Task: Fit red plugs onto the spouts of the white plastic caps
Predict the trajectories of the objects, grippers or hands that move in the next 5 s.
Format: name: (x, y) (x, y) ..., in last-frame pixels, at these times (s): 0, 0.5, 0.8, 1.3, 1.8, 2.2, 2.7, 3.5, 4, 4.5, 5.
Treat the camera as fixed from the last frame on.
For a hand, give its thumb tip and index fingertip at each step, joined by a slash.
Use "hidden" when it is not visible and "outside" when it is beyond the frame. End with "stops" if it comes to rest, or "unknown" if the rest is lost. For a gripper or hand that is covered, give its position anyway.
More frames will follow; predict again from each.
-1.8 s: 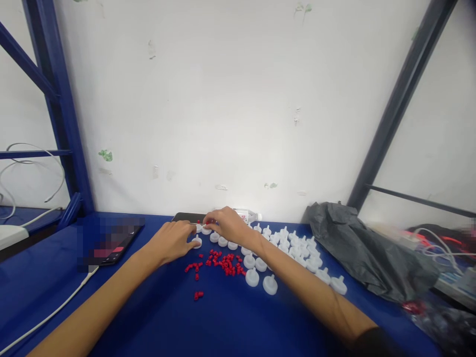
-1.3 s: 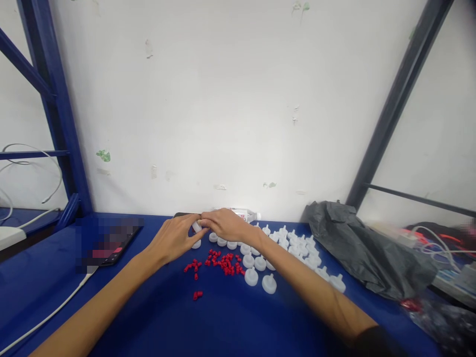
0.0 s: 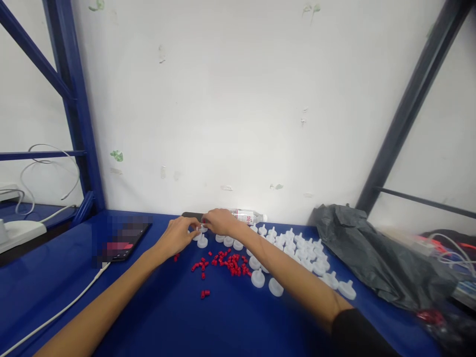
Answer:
white plastic spout cap: (202, 229) (209, 224) (208, 222) (195, 223) (192, 216) (202, 226) (208, 233) (209, 233) stops
left hand: (199, 232)/(200, 231) (197, 233)/(200, 233) (201, 230)/(210, 218) (205, 214)/(194, 231) (203, 218)/(199, 219) (212, 230)/(210, 218) (184, 225)/(181, 224) (202, 245)/(200, 225) (204, 234)/(200, 222) (198, 221)/(195, 216) (200, 221)/(197, 213)
right hand: (204, 226)/(203, 223) (208, 219)/(215, 221) (210, 213)/(215, 222) (215, 199)/(218, 215) (209, 246)/(217, 245) (207, 221)/(206, 223) (211, 227)/(208, 228) (213, 235)/(205, 227) (216, 231)/(211, 227) (236, 210)/(233, 208) (248, 236)/(246, 234)

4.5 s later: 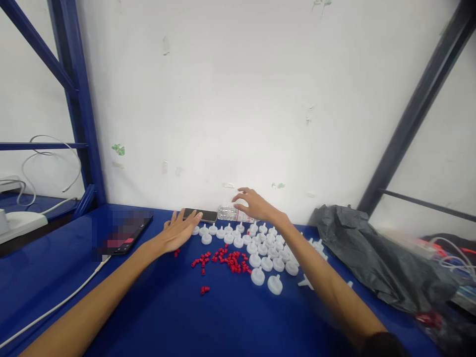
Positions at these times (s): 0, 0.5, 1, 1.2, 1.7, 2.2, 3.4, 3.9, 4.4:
white plastic spout cap: hidden (248, 228) (216, 218) (212, 216) (211, 216) (216, 214) (217, 219) hidden hidden
left hand: (199, 217)/(196, 212) (201, 216)/(198, 209) (221, 224)/(217, 213) (220, 217)/(216, 214) (217, 209)/(215, 214) (220, 215)/(209, 223) (222, 222)/(222, 219) (188, 206)/(192, 212) (197, 210)/(199, 217)
right hand: (237, 206)/(234, 205) (249, 234)/(247, 231) (216, 210)/(222, 213) (215, 210)/(221, 214) (213, 207)/(221, 211) (219, 210)/(229, 220) (221, 222)/(230, 226) (244, 235)/(255, 236) (278, 189)/(283, 200)

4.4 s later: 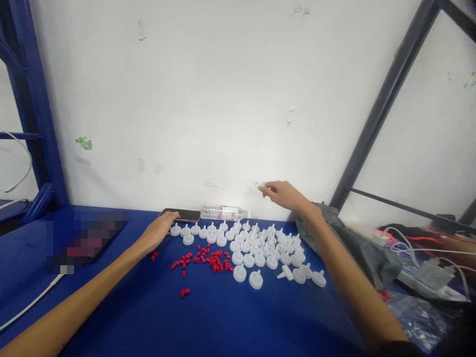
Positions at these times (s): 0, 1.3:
left hand: (177, 211)/(179, 217) (174, 215)/(166, 211)
right hand: (259, 188)/(264, 199) (299, 213)/(286, 219)

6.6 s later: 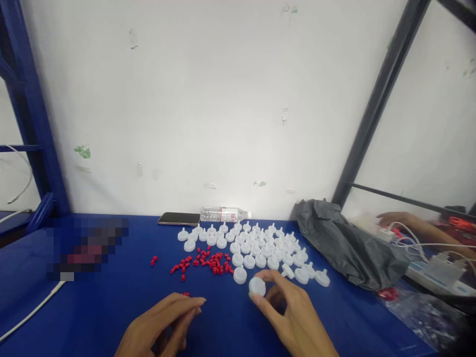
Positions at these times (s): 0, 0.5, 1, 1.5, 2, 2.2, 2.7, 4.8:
white plastic spout cap: (257, 288) (222, 323) (223, 330) (222, 336) (221, 344) (202, 321) (132, 287) (140, 286)
white plastic spout cap: (239, 275) (239, 275) (239, 275) (239, 275) (239, 275) (239, 275) (239, 275) (228, 334)
small red plug: hidden (207, 319) (213, 329) (211, 332) (208, 334) (194, 310) (134, 277) (139, 275)
small red plug: (152, 263) (152, 263) (152, 263) (152, 263) (152, 263) (152, 263) (152, 263) (213, 327)
right hand: (253, 297)/(253, 284) (220, 344)/(215, 304) (213, 351)/(214, 314) unknown

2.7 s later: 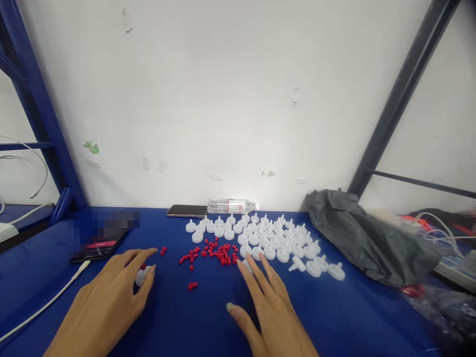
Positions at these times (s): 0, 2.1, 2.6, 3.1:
white plastic spout cap: (246, 265) (236, 322) (234, 336) (221, 324)
small red plug: (162, 253) (221, 315) hidden hidden
left hand: (148, 264)/(153, 252) (220, 316)/(229, 331) unknown
right hand: (234, 305)/(238, 263) (232, 339)/(223, 308) (226, 347)/(214, 324) outside/(218, 307)

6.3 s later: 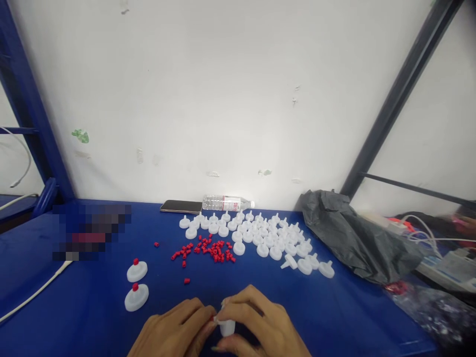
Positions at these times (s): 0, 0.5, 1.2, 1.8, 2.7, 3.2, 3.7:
white plastic spout cap: (226, 324) (163, 304) (151, 291) stops
white plastic spout cap: (290, 261) (289, 260) (240, 291) (221, 313) (222, 321) hidden hidden
small red plug: hidden (162, 295) (152, 281) stops
small red plug: (187, 281) (187, 281) (197, 289) (206, 297) hidden hidden hidden
right hand: (215, 349)/(216, 322) (288, 263)/(285, 251) (244, 300)/(232, 280) (221, 332)/(218, 303) (217, 345)/(215, 308) (221, 324)/(219, 296) (274, 269)/(274, 241)

